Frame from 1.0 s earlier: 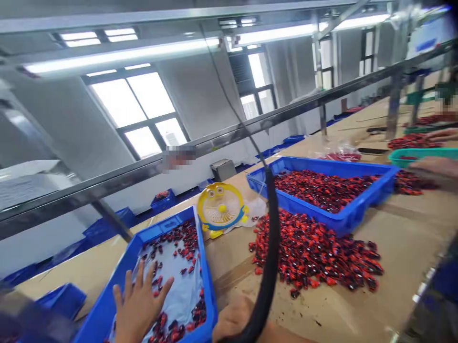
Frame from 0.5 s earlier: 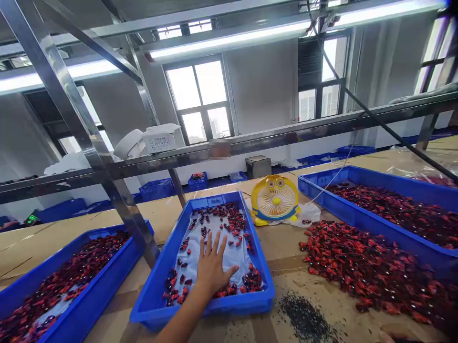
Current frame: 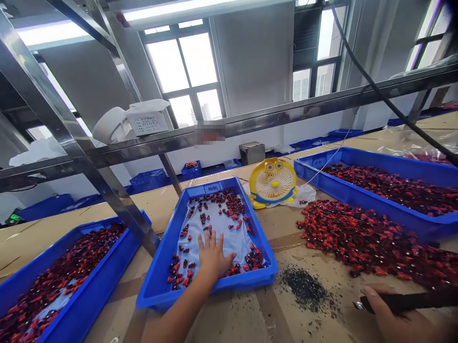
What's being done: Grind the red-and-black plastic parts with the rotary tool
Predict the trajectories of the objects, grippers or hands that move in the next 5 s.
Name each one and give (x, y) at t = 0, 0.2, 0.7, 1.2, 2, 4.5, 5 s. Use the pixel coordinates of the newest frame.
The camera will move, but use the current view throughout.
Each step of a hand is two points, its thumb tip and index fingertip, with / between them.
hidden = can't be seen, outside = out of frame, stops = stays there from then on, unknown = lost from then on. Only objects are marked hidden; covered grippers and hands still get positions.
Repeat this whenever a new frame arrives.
black rotary tool with flexible shaft: (401, 303) (397, 307) (373, 285) (370, 291) (321, 285) (337, 312) (326, 310)
left hand: (227, 251)/(223, 238) (225, 258)/(221, 249) (225, 256)/(221, 249) (227, 245)/(224, 238) (246, 255)/(239, 248) (282, 312)/(282, 300) (286, 314)/(286, 303)
right hand: (365, 284)/(370, 291) (357, 287)/(361, 285) (332, 272)/(333, 261) (326, 281)/(325, 267) (290, 287)/(291, 279) (306, 302)/(316, 301) (292, 307)/(304, 293)

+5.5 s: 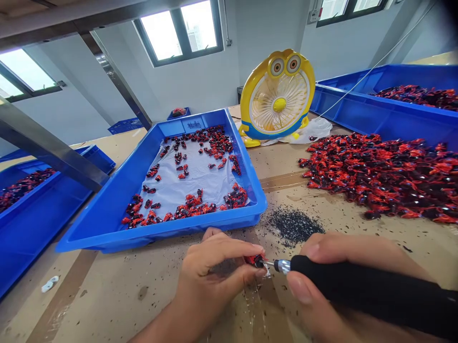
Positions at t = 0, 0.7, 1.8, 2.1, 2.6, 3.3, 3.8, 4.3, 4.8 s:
black rotary tool with flexible shaft: (358, 286) (347, 277) (348, 276) (347, 275) (350, 275) (396, 271) (388, 272) (378, 274) (366, 280)
left hand: (261, 263)/(265, 255) (268, 263)/(269, 259) (271, 265)/(268, 255) (271, 261)/(269, 257) (267, 262)/(267, 257) (260, 264)/(260, 254) (266, 267)/(261, 259) (259, 262)/(267, 255) (264, 264)/(271, 256)
right hand: (294, 255)/(306, 253) (285, 259)/(302, 255) (286, 259)/(301, 253) (291, 259)/(305, 256) (290, 257)/(305, 259) (297, 260)/(333, 248) (315, 253)/(342, 255) (301, 254)/(326, 253) (281, 258)/(308, 247)

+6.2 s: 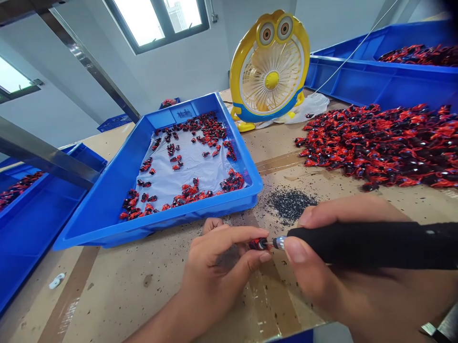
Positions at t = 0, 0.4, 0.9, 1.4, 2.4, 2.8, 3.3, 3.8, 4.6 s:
black rotary tool with flexible shaft: (356, 244) (391, 239) (394, 250) (375, 249) (346, 228) (366, 215) (398, 193) (330, 197) (305, 192)
small red-and-black plastic part: (258, 244) (255, 240) (255, 244) (257, 244) (250, 239) (245, 237) (235, 231) (223, 222) (226, 268)
left hand: (264, 244)/(271, 239) (261, 244)/(263, 234) (259, 243)/(263, 238) (266, 246)/(267, 241) (252, 241)/(260, 231) (253, 242)/(251, 227) (233, 232)/(238, 222) (224, 221)/(227, 214) (231, 258)/(229, 251)
right hand: (280, 233)/(304, 229) (307, 225)/(334, 222) (301, 231)/(331, 230) (280, 236)/(308, 214) (264, 239)/(290, 222) unknown

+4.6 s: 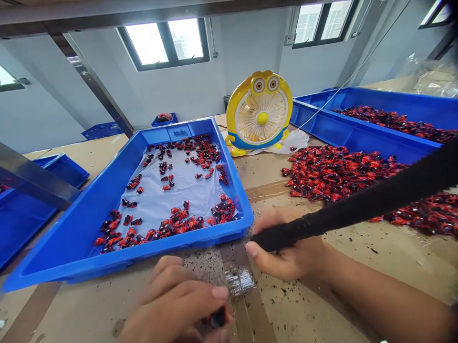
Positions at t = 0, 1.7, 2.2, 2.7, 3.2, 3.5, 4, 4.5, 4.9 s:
black rotary tool with flexible shaft: (293, 232) (311, 283) (305, 272) (299, 262) (326, 263) (335, 269) (328, 272) (320, 272) (316, 270)
small red-and-black plastic part: (218, 316) (233, 264) (236, 258) (236, 260) (233, 263) (231, 261) (233, 267) (238, 266) (238, 265)
left hand: (224, 302)/(223, 297) (233, 258)/(238, 252) (244, 262)/(245, 250) (244, 265)/(243, 252) (238, 265)/(242, 259) (234, 262)/(237, 255) (240, 267)/(237, 260) (243, 268)/(243, 261) (243, 266)/(244, 260)
right hand: (246, 245)/(255, 237) (259, 276)/(273, 262) unknown

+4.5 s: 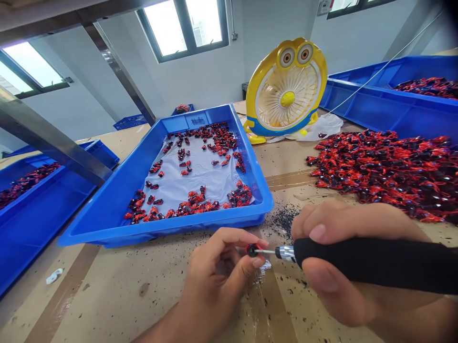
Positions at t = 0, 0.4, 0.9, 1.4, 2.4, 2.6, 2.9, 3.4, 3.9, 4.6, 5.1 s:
black rotary tool with flexible shaft: (366, 262) (355, 261) (351, 273) (348, 266) (347, 263) (349, 261) (347, 256) (353, 257) (384, 258) (379, 259) (374, 267)
right hand: (260, 274)/(295, 225) (286, 251)/(305, 243) (283, 253)/(296, 251) (286, 251)/(298, 247) (280, 245)/(293, 244) (279, 249)/(293, 246) (279, 244)/(290, 237) (282, 243)/(294, 237) (311, 260)/(327, 241) (308, 253)/(328, 233) (276, 261)/(301, 246)

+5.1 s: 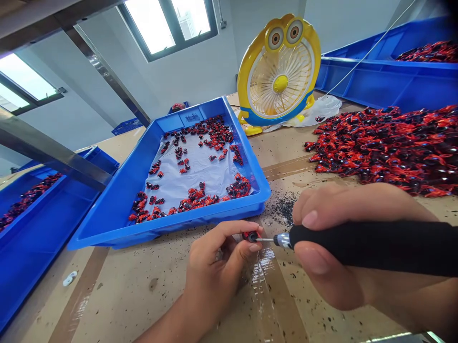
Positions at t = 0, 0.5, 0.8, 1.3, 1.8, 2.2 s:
black rotary tool with flexible shaft: (365, 244) (351, 251) (351, 254) (349, 253) (351, 271) (354, 267)
right hand: (270, 246)/(293, 230) (277, 238)/(291, 233) (276, 244)/(288, 239) (270, 256)/(300, 233) (284, 253)/(300, 254) (289, 252)/(298, 247)

